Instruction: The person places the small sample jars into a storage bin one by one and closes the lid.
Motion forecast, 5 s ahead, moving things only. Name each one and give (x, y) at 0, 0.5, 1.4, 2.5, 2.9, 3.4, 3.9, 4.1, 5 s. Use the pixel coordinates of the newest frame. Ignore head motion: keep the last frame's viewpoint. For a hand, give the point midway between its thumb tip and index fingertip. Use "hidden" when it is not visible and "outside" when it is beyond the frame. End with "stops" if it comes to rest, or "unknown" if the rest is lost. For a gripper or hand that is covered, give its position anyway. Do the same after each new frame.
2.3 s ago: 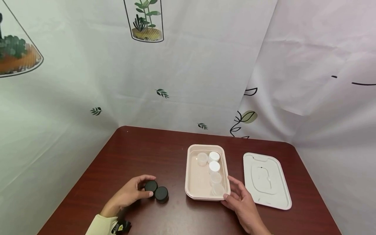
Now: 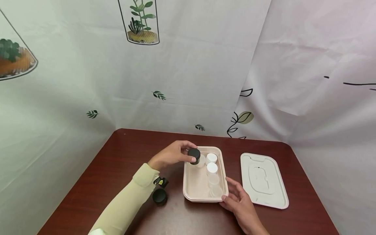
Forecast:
small black jar: (194, 155) (200, 159) (203, 164) (203, 170) (203, 170) (199, 172) stops
left hand: (193, 156) (200, 161) (203, 167) (199, 175) (199, 173) (197, 161) (181, 158) (176, 161) (158, 187)

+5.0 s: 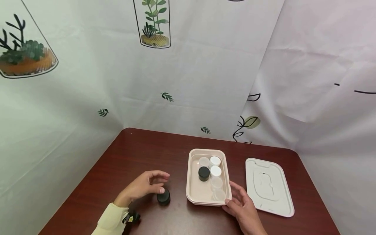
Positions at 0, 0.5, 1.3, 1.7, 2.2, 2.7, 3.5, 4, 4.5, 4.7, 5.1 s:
small black jar: (163, 197) (164, 197) (164, 197) (164, 194) (172, 181) (187, 176) (200, 177) (204, 181) (205, 184) stops
left hand: (163, 186) (164, 197) (162, 199) (162, 197) (171, 184) (186, 180) (200, 182) (203, 186) (203, 190) stops

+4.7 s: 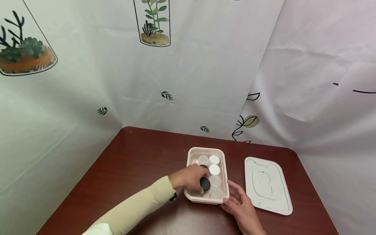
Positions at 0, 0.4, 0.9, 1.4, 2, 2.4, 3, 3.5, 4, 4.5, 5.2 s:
small black jar: (205, 184) (205, 182) (209, 178) (212, 176) hidden hidden (207, 174) stops
white plastic bin lid: (267, 185) (267, 185) (267, 185) (267, 185) (267, 185) (267, 185) (267, 185) (267, 185) (267, 185) (268, 179) (273, 176)
left hand: (203, 190) (203, 188) (203, 183) (207, 179) (223, 179) (231, 177) (248, 185) (247, 186) (248, 186) (248, 186) (253, 183)
right hand: (224, 192) (223, 191) (224, 188) (225, 187) (229, 186) (236, 185) (272, 187) (292, 192) (294, 194) (292, 197) (299, 196)

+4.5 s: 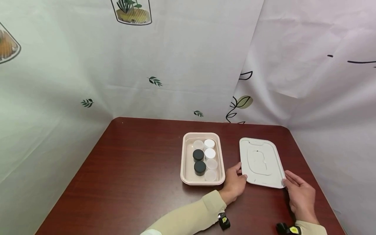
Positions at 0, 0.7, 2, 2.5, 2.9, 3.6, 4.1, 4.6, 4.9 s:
white plastic bin lid: (262, 162) (267, 159) (231, 151) (218, 154) (212, 151) (217, 137) (217, 140) (211, 143) (207, 147)
left hand: (243, 170) (248, 167) (207, 163) (193, 165) (188, 162) (187, 147) (180, 140) (181, 144) (182, 144)
right hand: (286, 177) (293, 176) (256, 154) (243, 142) (239, 141) (242, 140) (241, 141) (238, 140) (228, 147)

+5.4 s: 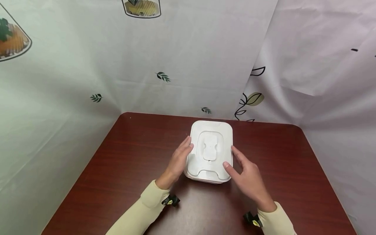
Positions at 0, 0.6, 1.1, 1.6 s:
right hand: (227, 156) (219, 160) (217, 164) (217, 165)

